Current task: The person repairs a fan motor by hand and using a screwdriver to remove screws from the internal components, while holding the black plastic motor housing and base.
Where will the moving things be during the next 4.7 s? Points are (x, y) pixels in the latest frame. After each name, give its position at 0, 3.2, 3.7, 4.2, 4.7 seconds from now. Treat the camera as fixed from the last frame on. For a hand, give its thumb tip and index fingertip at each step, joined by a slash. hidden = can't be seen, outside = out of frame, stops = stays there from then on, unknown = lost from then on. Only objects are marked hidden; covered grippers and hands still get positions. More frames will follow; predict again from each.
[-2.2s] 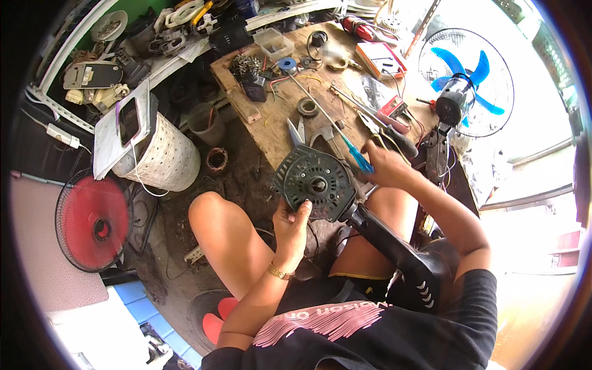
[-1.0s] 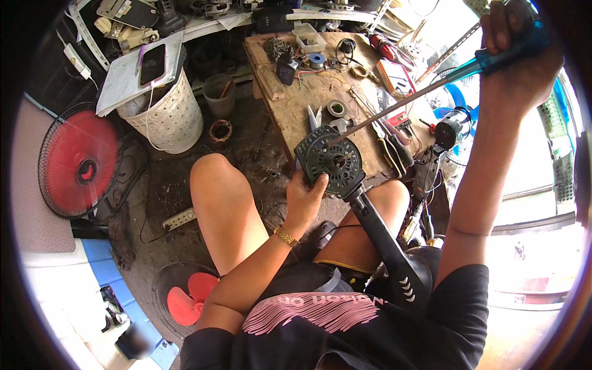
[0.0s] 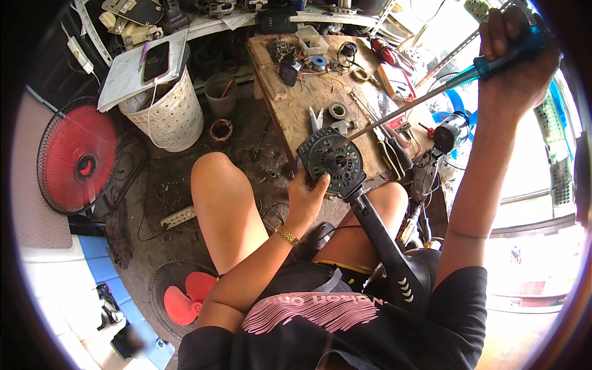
long blue-handled screwdriver: (449, 84) hidden (391, 66) (397, 79) (393, 73)

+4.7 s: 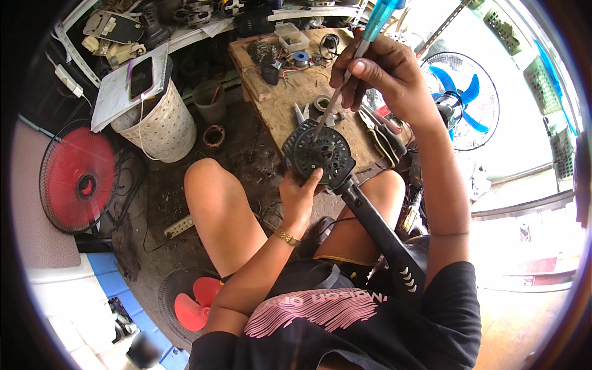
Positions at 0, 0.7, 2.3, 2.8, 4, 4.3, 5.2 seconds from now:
long blue-handled screwdriver: (357, 56) (354, 58) (454, 70) (423, 70) (419, 83) (431, 85) (424, 77)
left hand: (320, 170)/(313, 161) (316, 170)/(309, 159) (317, 171)/(308, 158) (317, 170)/(305, 157) (290, 63)/(289, 59) (296, 69)/(292, 67) (303, 58)/(298, 56)
right hand: (351, 64)/(341, 64) (352, 64)/(348, 61) (459, 66)/(431, 72) (428, 71)/(400, 83) (378, 103)/(382, 100) (398, 101)/(390, 102) (399, 91)/(393, 83)

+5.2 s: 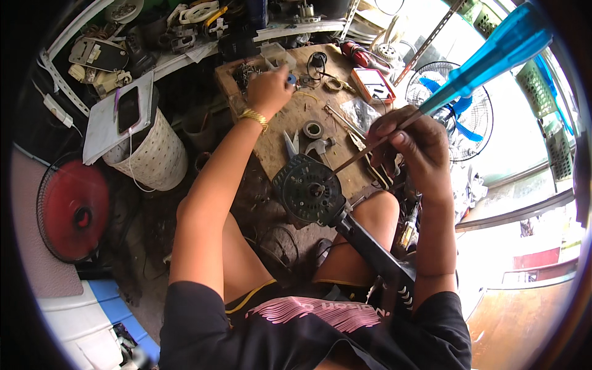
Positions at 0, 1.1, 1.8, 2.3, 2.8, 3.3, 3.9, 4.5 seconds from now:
long blue-handled screwdriver: (418, 114) (403, 126) (452, 165) (441, 162) (473, 144) (439, 141) (423, 154) (414, 146)
small metal screw: hidden (278, 184) (293, 181) (291, 182) (345, 201) (340, 211) (340, 213) hidden
left hand: (291, 83)/(285, 81) (271, 191)/(274, 184) (289, 187)/(292, 179) (287, 188)/(289, 179) (292, 189)/(308, 179) (293, 191)/(306, 181) (330, 205)/(329, 171) (344, 201)/(336, 182)
right hand: (390, 132)/(384, 122) (398, 112)/(385, 102) (431, 166)/(438, 159) (418, 160)/(424, 155) (465, 144)/(466, 132) (398, 162)/(408, 149) (377, 181)/(381, 175) (368, 174)/(378, 163)

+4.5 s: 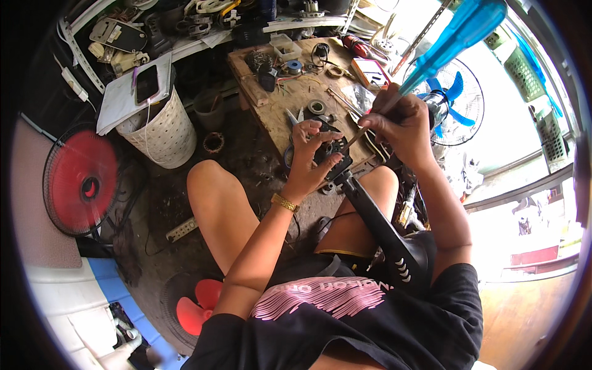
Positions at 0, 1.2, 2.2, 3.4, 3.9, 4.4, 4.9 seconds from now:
long blue-handled screwdriver: (400, 95) (415, 113) (427, 88) (418, 107) (398, 97) (359, 94) (197, 116)
black fan motor housing with stand and base: (367, 209) (368, 212) (367, 236) (366, 213) stops
left hand: (345, 157)/(338, 139) (330, 168)/(300, 125) (468, 88)/(450, 45) (316, 162)/(292, 136) (322, 159)/(296, 131) (323, 159)/(295, 130) (321, 151)/(315, 134)
right hand: (364, 117)/(372, 111) (486, 78)/(470, 31) (495, 70)/outside (556, 71)/(498, 3) unknown

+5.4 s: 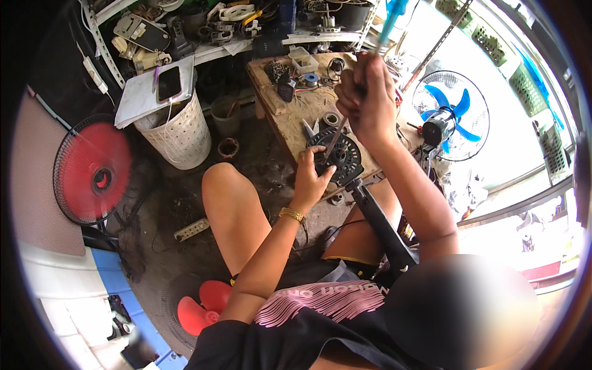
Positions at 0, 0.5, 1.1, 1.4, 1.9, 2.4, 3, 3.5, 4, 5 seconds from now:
long blue-handled screwdriver: (370, 71) (384, 89) (391, 114) (380, 104) (377, 103) (372, 105) (407, 113) (389, 113) (377, 110) (373, 114)
left hand: (333, 167)/(323, 150) (335, 169)/(326, 161) (336, 167)/(326, 161) (336, 167)/(327, 161) (339, 172)/(325, 152) (335, 153)/(339, 155) (343, 157)/(347, 157) (349, 165)/(336, 149) (339, 167)/(332, 148) (339, 164)/(333, 154)
right hand: (377, 56)/(359, 79) (385, 95)/(364, 108) (390, 123)/(366, 130) (376, 112)/(355, 124) (348, 129)/(353, 117) (372, 114)/(380, 59) (497, 87)/(476, 49) (429, 68)/(419, 36) (420, 42)/(396, 5) (418, 54)/(378, 10)

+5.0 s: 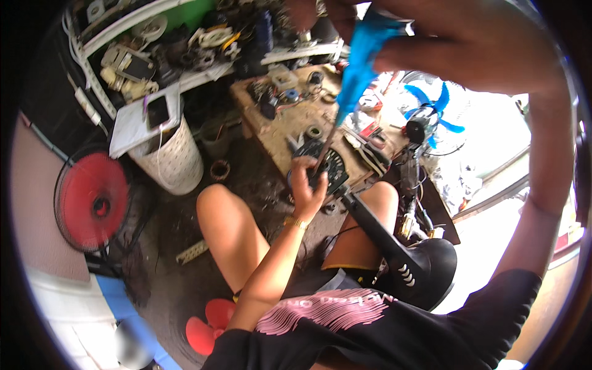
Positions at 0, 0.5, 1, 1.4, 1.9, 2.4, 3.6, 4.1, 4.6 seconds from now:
long blue-handled screwdriver: (339, 120) (332, 124) (335, 115) (340, 120) (385, 75) (372, 121) (354, 125) stops
black fan motor housing with stand and base: (365, 221) (365, 221) (365, 221) (365, 221) (366, 221) (369, 222) (358, 218) stops
left hand: (323, 173)/(315, 164) (316, 168)/(312, 168) (318, 174)/(311, 161) (317, 179)/(306, 158) (290, 178)/(297, 162) (302, 165)/(314, 163) (287, 167)/(293, 162) (146, 272)/(142, 266) (230, 329)/(207, 335)
right hand: (340, 60)/(310, 28) (358, 34)/(322, 6) (370, 59)/(344, 16) (364, 59)/(340, 26) outside (406, 133)/(403, 132) (340, 220)/(332, 188) (344, 218)/(335, 196) (343, 223)/(340, 195)

